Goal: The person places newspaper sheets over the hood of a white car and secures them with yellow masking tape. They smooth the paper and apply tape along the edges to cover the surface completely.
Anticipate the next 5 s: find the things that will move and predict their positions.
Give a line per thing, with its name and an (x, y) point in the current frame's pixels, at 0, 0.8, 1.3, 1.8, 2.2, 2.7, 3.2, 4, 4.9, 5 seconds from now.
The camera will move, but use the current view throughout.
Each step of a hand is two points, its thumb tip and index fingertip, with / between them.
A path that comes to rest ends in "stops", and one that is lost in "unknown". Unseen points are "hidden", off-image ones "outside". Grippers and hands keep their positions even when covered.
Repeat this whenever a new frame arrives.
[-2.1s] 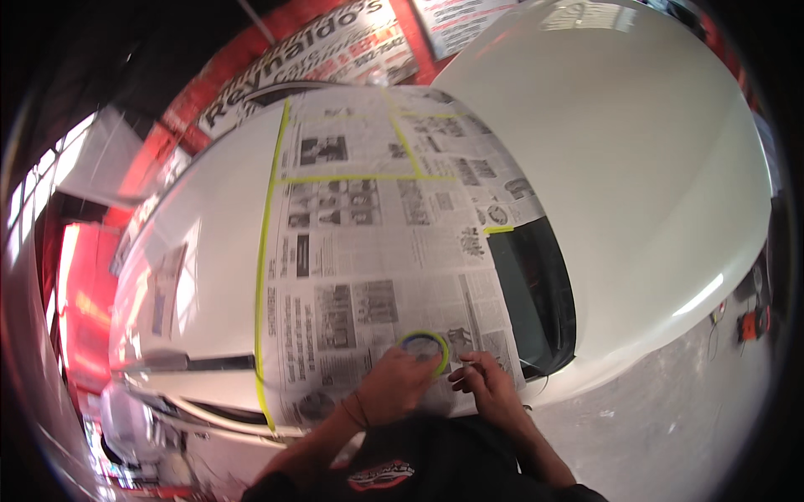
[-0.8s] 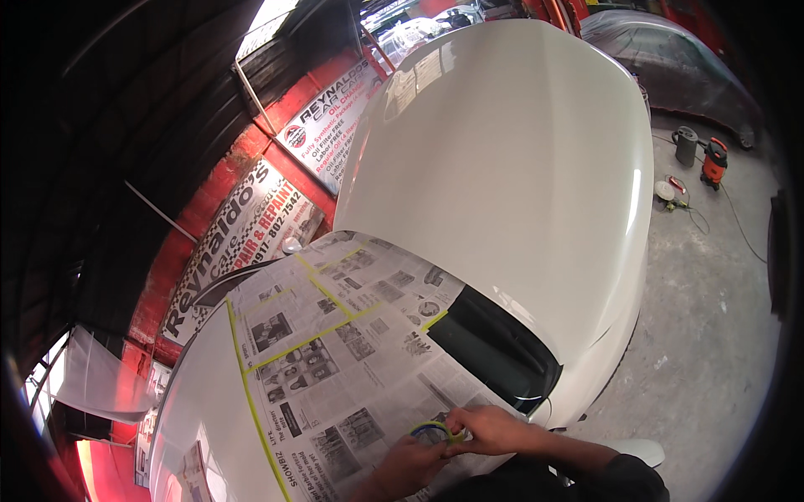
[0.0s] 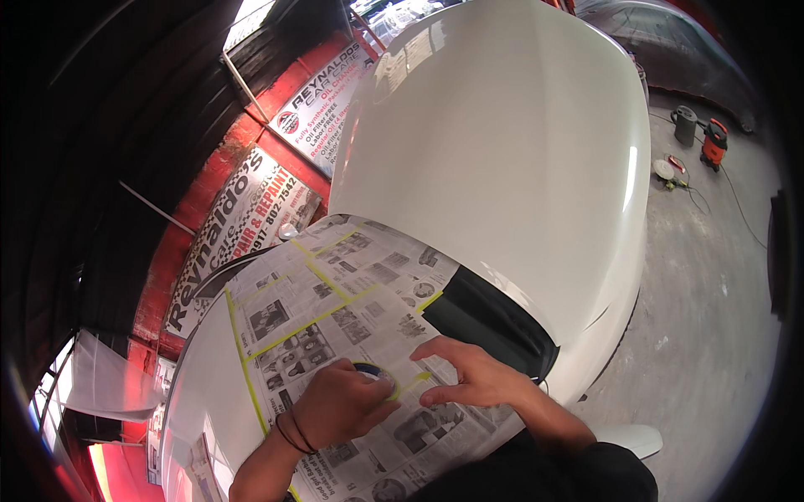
yellow masking tape roll: (373, 379) (270, 384) (342, 407) (389, 390) (396, 409) (379, 364) (356, 315) (363, 294) stops
long yellow tape strip: hidden hidden hidden hidden (430, 400) (406, 390) (402, 302) (388, 291) stops
left hand: (394, 407)/(378, 403) (287, 395)/(281, 397) (351, 416)/(346, 412) (401, 405)/(398, 401) (409, 425)/(409, 420) (375, 362)/(374, 364) (379, 323)/(373, 310) (386, 303)/(381, 293) (390, 303)/(393, 284) (390, 303)/(394, 284)
right hand: (423, 394)/(422, 360) (595, 151)/(615, 126) (579, 228)/(605, 201) (512, 338)/(526, 350) (440, 423)/(441, 409) (439, 404)/(441, 411) (421, 304)/(422, 316) (410, 288)/(409, 292) stops

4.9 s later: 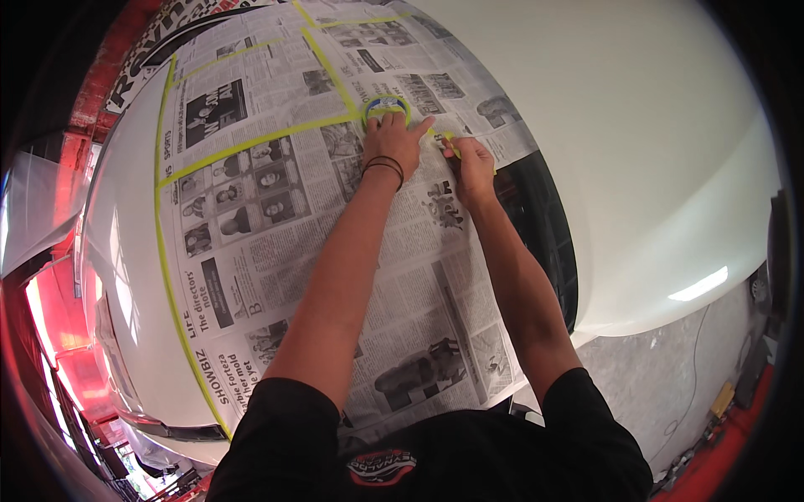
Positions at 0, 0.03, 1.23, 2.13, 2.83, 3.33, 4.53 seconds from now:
yellow masking tape roll: (384, 110) (385, 110) (387, 111) (523, 352) (519, 392) (474, 392) (355, 305)
long yellow tape strip: (446, 141) (446, 140) (442, 158) (448, 167) stops
left hand: (412, 142)/(429, 118) (413, 143)/(431, 119) (434, 147)/(422, 130) (513, 369)/(522, 344) (492, 416)/(514, 405) (469, 424)/(485, 409) (358, 342)/(356, 305)
right hand: (454, 140)/(447, 143) (454, 141)/(448, 143) (444, 181)/(461, 192) (551, 373)/(566, 348) (511, 434)/(543, 415) (484, 420)/(500, 406) (497, 412)/(499, 413)

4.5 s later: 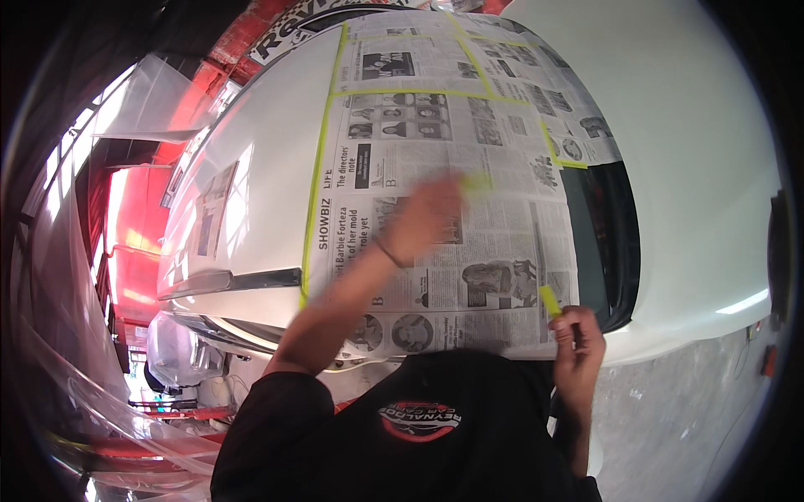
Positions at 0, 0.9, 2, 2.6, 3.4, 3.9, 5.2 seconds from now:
yellow masking tape roll: (472, 186) (320, 79) (546, 192) (551, 203) (553, 333) (540, 285) (526, 281)
short yellow tape strip: (550, 301) (605, 289) (567, 236) (566, 247) stops
left hand: (466, 213)/(471, 192) (362, 96)/(341, 91) (565, 269)/(575, 202) (566, 275)/(574, 231) (526, 391)/(548, 379) (405, 423)/(412, 420) outside/(475, 493)
right hand: (560, 320)/(561, 326) (606, 316)/(604, 319) (571, 248)/(571, 253) (568, 255)/(574, 260) (578, 330)/(566, 313) (545, 255)/(532, 255) (531, 291)/(520, 271)

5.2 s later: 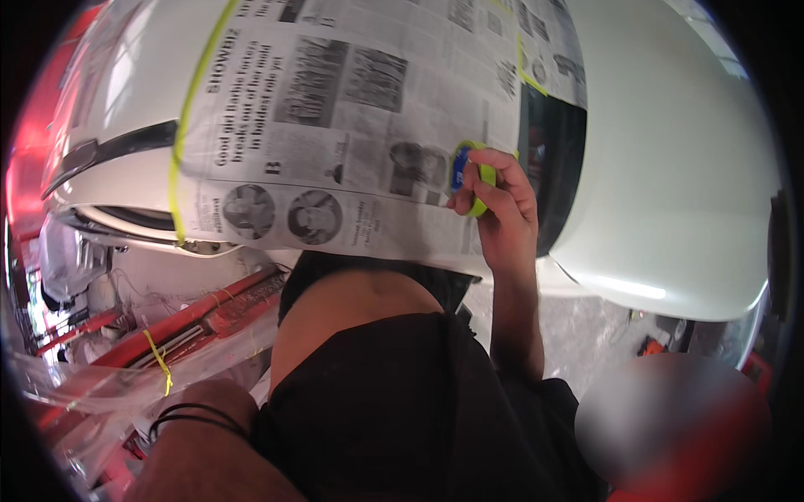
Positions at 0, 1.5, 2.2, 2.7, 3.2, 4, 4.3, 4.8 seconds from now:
yellow masking tape roll: (471, 177) (467, 102) outside outside hidden hidden hidden outside
large newspaper sheet: (92, 79) (92, 79) (92, 79) (92, 79) (92, 79) (92, 79) (92, 79) (109, 90)
left hand: outside/(467, 479) (189, 288)/(201, 279) (262, 182)/(274, 177) (269, 177)/(276, 175) (252, 186)/(256, 183) (257, 193)/(257, 190) (105, 208)/(122, 213) (147, 23)/(142, 28)
right hand: (475, 190)/(467, 164) (477, 109)/(463, 92) (244, 0)/outside outside unknown

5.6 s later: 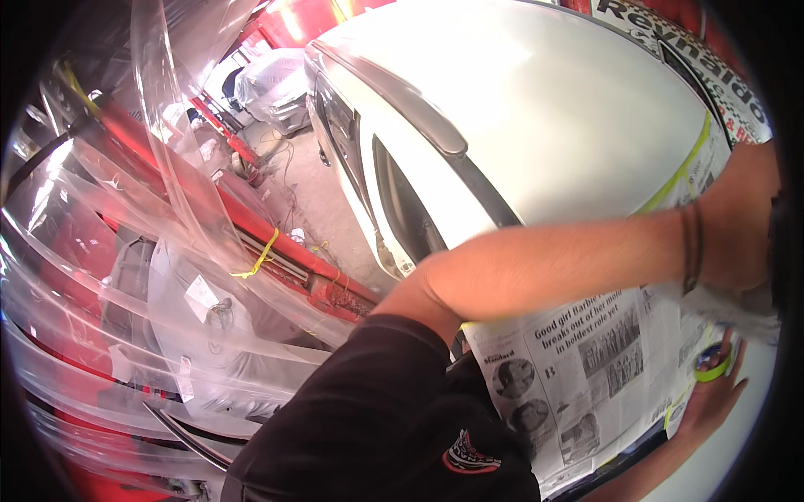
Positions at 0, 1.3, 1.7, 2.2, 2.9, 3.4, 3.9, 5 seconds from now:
yellow masking tape roll: (714, 361) hidden (669, 493) (676, 497) hidden hidden hidden hidden
large newspaper sheet: (735, 307) (676, 486) (671, 480) (706, 423) (667, 477) (698, 460) hidden (661, 474)
small newspaper page: hidden hidden hidden hidden hidden (708, 358) (711, 348) (452, 66)

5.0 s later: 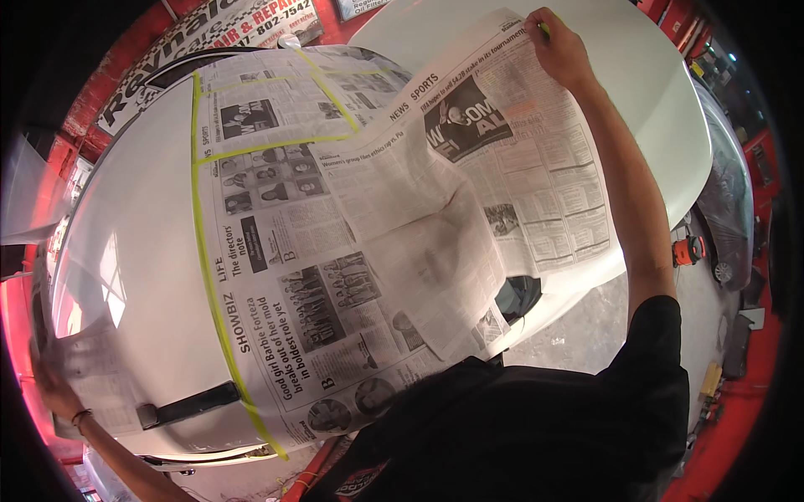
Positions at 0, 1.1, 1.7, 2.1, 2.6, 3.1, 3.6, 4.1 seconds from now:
yellow masking tape roll: (544, 29) hidden hidden hidden (551, 341) (543, 327) (534, 313) (525, 299)
large newspaper sheet: (471, 195) (498, 130) (477, 284) (398, 270) (414, 282) (403, 276) (397, 282) (392, 263)
small newspaper page: (98, 376) (122, 321) stops
left hand: (49, 365)/(38, 348) (407, 102)/(392, 100) (294, 294)/(277, 288) (304, 336)/(279, 326) (309, 305)/(284, 281) (312, 295)/(273, 259) (383, 276)/(371, 236) (357, 263)/(341, 225)

